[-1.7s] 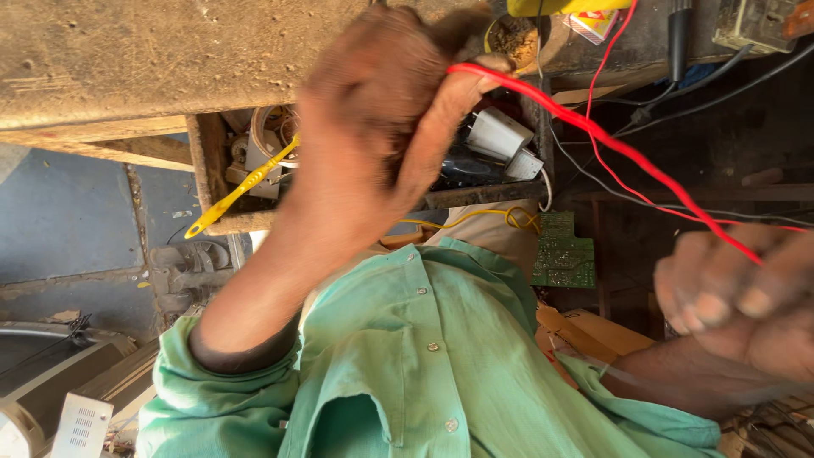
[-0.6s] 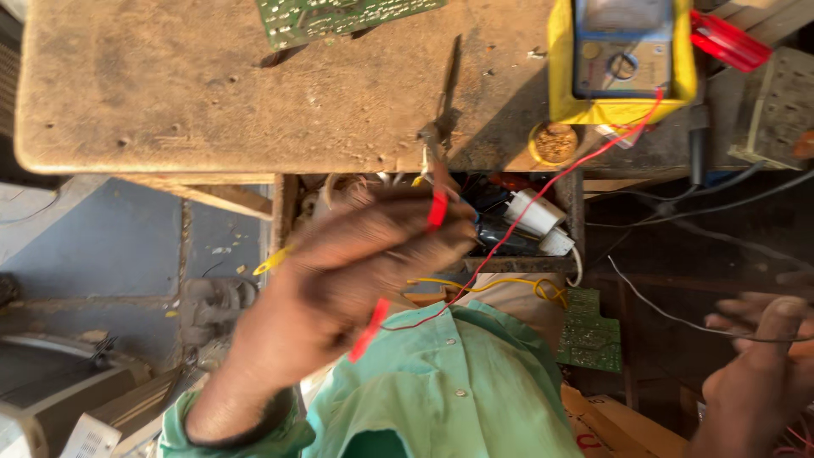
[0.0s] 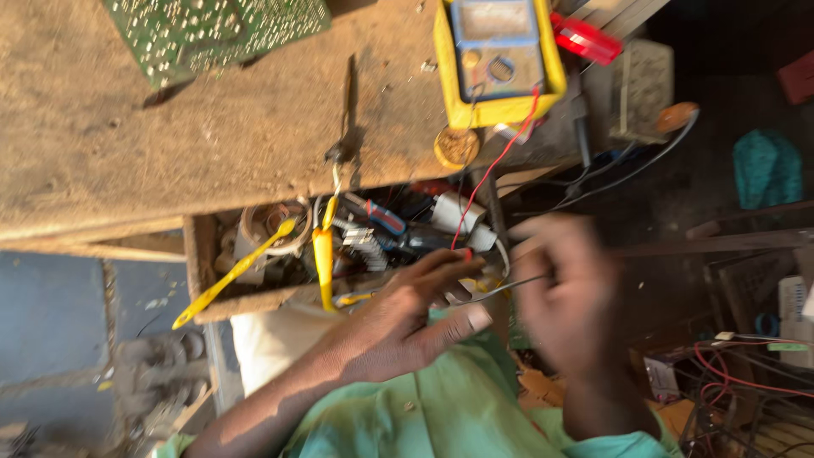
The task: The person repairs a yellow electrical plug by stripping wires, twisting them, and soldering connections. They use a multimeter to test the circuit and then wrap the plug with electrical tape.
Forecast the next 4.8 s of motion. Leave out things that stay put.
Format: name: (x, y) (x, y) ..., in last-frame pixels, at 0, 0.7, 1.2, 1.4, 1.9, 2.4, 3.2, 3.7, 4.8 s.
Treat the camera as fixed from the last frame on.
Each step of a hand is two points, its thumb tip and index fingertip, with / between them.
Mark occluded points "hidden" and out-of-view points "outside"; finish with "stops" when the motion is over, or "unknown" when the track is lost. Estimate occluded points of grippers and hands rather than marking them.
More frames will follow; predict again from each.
red multimeter test lead with probe: (466, 254) (442, 267) (434, 267) (436, 270) (435, 274) (440, 272) (457, 266) (529, 278) (451, 267)
thin black multimeter lead: (509, 285) (447, 349) (438, 348) (438, 351) (433, 347) (438, 348) (442, 351) (452, 329) (434, 307)
multimeter selector dial: (501, 69) (495, 88) stops
left hand: (469, 316)/(473, 267) (440, 307)/(446, 281) (441, 305)/(434, 289) (442, 305)/(438, 290) (441, 307)/(437, 290) (448, 308)/(442, 290) (442, 323)/(463, 281) (440, 292)/(414, 222) (417, 261)/(419, 249)
right hand: (535, 245)/(532, 224) (499, 80)/(522, 81) (491, 80)/(517, 97) (491, 70)/(507, 88) (488, 76)/(508, 95) (486, 67)/(504, 92) (470, 234)/(444, 236) (537, 260)/(539, 253) (456, 266)/(452, 239)

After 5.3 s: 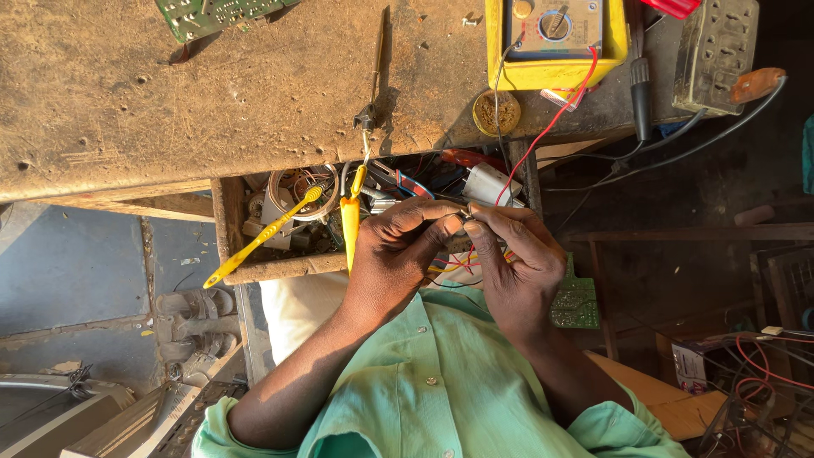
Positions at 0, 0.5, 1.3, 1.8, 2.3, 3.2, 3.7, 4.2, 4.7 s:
red multimeter test lead with probe: (496, 235) (495, 242) (533, 254) (630, 264) (734, 274) (573, 283) (483, 252) (465, 270) (440, 265)
thin black multimeter lead: (460, 274) (456, 276) (521, 279) (617, 308) (721, 340) (535, 252) (512, 197) (488, 216) (449, 238)
yellow plug with cord: (509, 269) (509, 269) (509, 269) (509, 269) (431, 262) (472, 211) (409, 230) (377, 240) (322, 253)
left hand: (454, 225)/(462, 213) (454, 229)/(460, 214) (123, 270)/(134, 260) (375, 319)/(379, 304) (503, 285)/(508, 246) (437, 326)/(437, 276) (444, 371)/(459, 333) (392, 258)/(384, 204) (358, 259)/(344, 224)
right hand: (472, 227)/(476, 207) (469, 224)/(475, 213) (553, 224)/(550, 236) unknown

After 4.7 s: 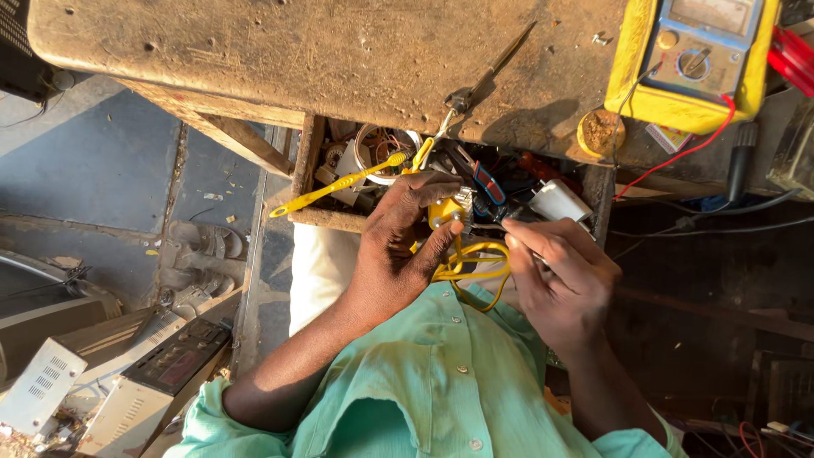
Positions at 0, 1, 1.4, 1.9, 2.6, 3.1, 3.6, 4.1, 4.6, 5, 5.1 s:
red multimeter test lead with probe: (541, 261) (617, 236) (644, 231) (553, 158) (535, 156) (537, 154) (542, 154) (541, 155) (536, 150) (587, 166) (573, 188)
thin black multimeter lead: (560, 235) (548, 263) (527, 259) (510, 238) (513, 238) (519, 236) (505, 241) (506, 242) (511, 238) (519, 243) (494, 220)
yellow plug with cord: (449, 210) (431, 176) (448, 115) (484, 71) (500, 60) (511, 61) (489, 70) (489, 69) (508, 63) (485, 64) (469, 66)
left hand: (458, 230)/(458, 191) (425, 225)/(430, 211) (415, 166)/(425, 149) (445, 125)/(459, 111) (447, 129)/(464, 120) (451, 123)/(466, 116) (447, 131)/(462, 122) (447, 134)/(463, 123) (448, 128)/(467, 119) (442, 114)/(458, 101) (437, 120)/(453, 102)
right hand: (516, 237)/(515, 226) (608, 218)/(644, 175) (615, 197)/(631, 157) (505, 133)/(511, 121) (490, 134)/(494, 121) (492, 133)/(497, 119) (495, 131)/(498, 119) (492, 134)/(496, 120) (493, 133)/(499, 117) (548, 121)/(547, 94) (534, 144)/(537, 120)

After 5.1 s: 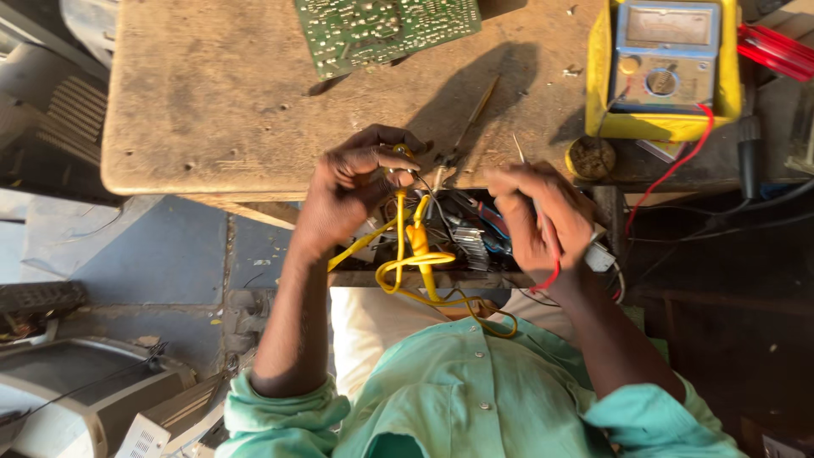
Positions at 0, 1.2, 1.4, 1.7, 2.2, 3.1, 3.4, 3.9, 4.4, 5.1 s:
red multimeter test lead with probe: (544, 226) (513, 274) (511, 273) (507, 276) (522, 206) (496, 206) (498, 208) (498, 211) (501, 210) (496, 204)
thin black multimeter lead: (477, 265) (493, 302) (494, 301) (492, 301) (511, 286) (514, 285) (514, 285) (502, 278) stops
yellow plug with cord: (402, 156) (447, 221) (449, 222) (444, 220) (417, 180) (415, 169) (417, 170) stops
left hand: (412, 183)/(421, 167) (455, 250)/(462, 222) (454, 250)/(464, 223) (449, 246)/(458, 224) (412, 200)/(423, 186) (410, 188)/(423, 176) (411, 187)/(422, 176) (416, 189)/(427, 178) stops
right hand: (502, 191)/(499, 170) (471, 245)/(478, 236) (472, 244)/(475, 233) (473, 245)/(475, 231) (481, 186)/(487, 173) (461, 191)/(463, 177) (459, 191)/(461, 179) (461, 192)/(463, 185) (462, 192)/(465, 183) (459, 189)/(460, 177)

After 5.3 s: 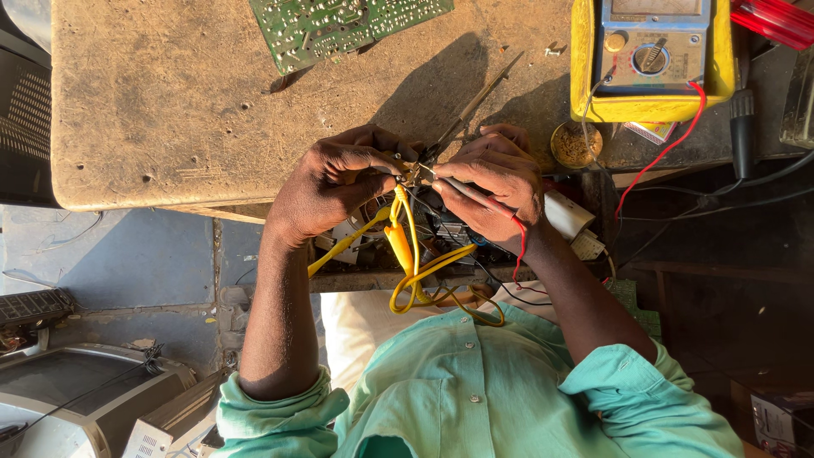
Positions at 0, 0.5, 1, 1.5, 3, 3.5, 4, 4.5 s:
red multimeter test lead with probe: (478, 197) (481, 194) (481, 196) (489, 202) (479, 199) (479, 202) (482, 199) (530, 201)
thin black multimeter lead: (490, 274) (500, 270) (502, 274) (499, 294) (496, 291) (494, 290) (511, 283) (499, 302)
right hand: (439, 182)/(438, 170) (440, 180)/(440, 167) (438, 180)/(442, 169) (446, 184)/(449, 174) (439, 185)/(437, 172) (436, 186)/(437, 173) (440, 183)/(440, 172) (477, 169)/(472, 156)

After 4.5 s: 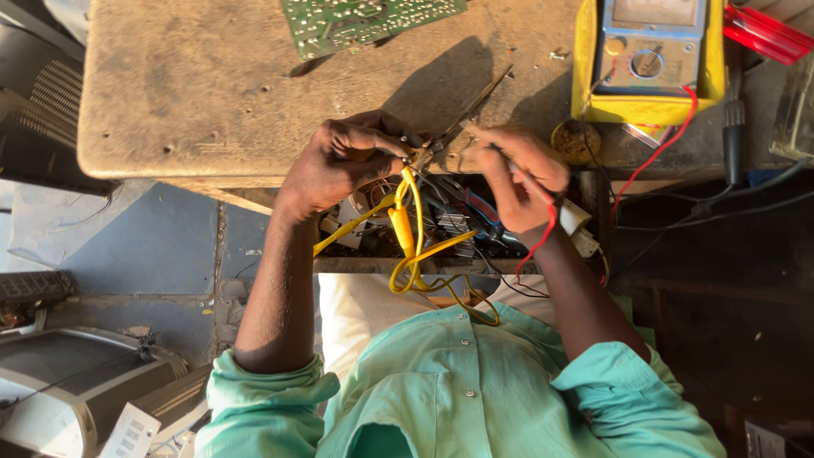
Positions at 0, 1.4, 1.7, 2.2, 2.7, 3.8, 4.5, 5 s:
red multimeter test lead with probe: (528, 182) (552, 240) (503, 300) stops
thin black multimeter lead: (493, 270) (511, 285) (478, 287) stops
yellow plug with cord: (407, 153) (306, 290) (277, 306) (312, 316) (308, 292) stops
soldering iron with yellow handle: (430, 151) (430, 151) (430, 151) (425, 200) (427, 217) (455, 223) (471, 219) (478, 221)
left hand: (401, 166)/(410, 156) (306, 335)/(307, 315) (282, 330)/(279, 324) (300, 310)/(305, 314) (321, 297)/(312, 296) (427, 254)/(447, 245) (439, 260)/(441, 235) (438, 256)/(442, 240)
right hand: (480, 154)/(476, 140) (561, 239)/(546, 207) (531, 207)/(524, 176) (450, 157)/(422, 144) (448, 166)/(436, 161) (464, 224)/(435, 213) (485, 221)/(448, 209) (486, 228)/(454, 213)

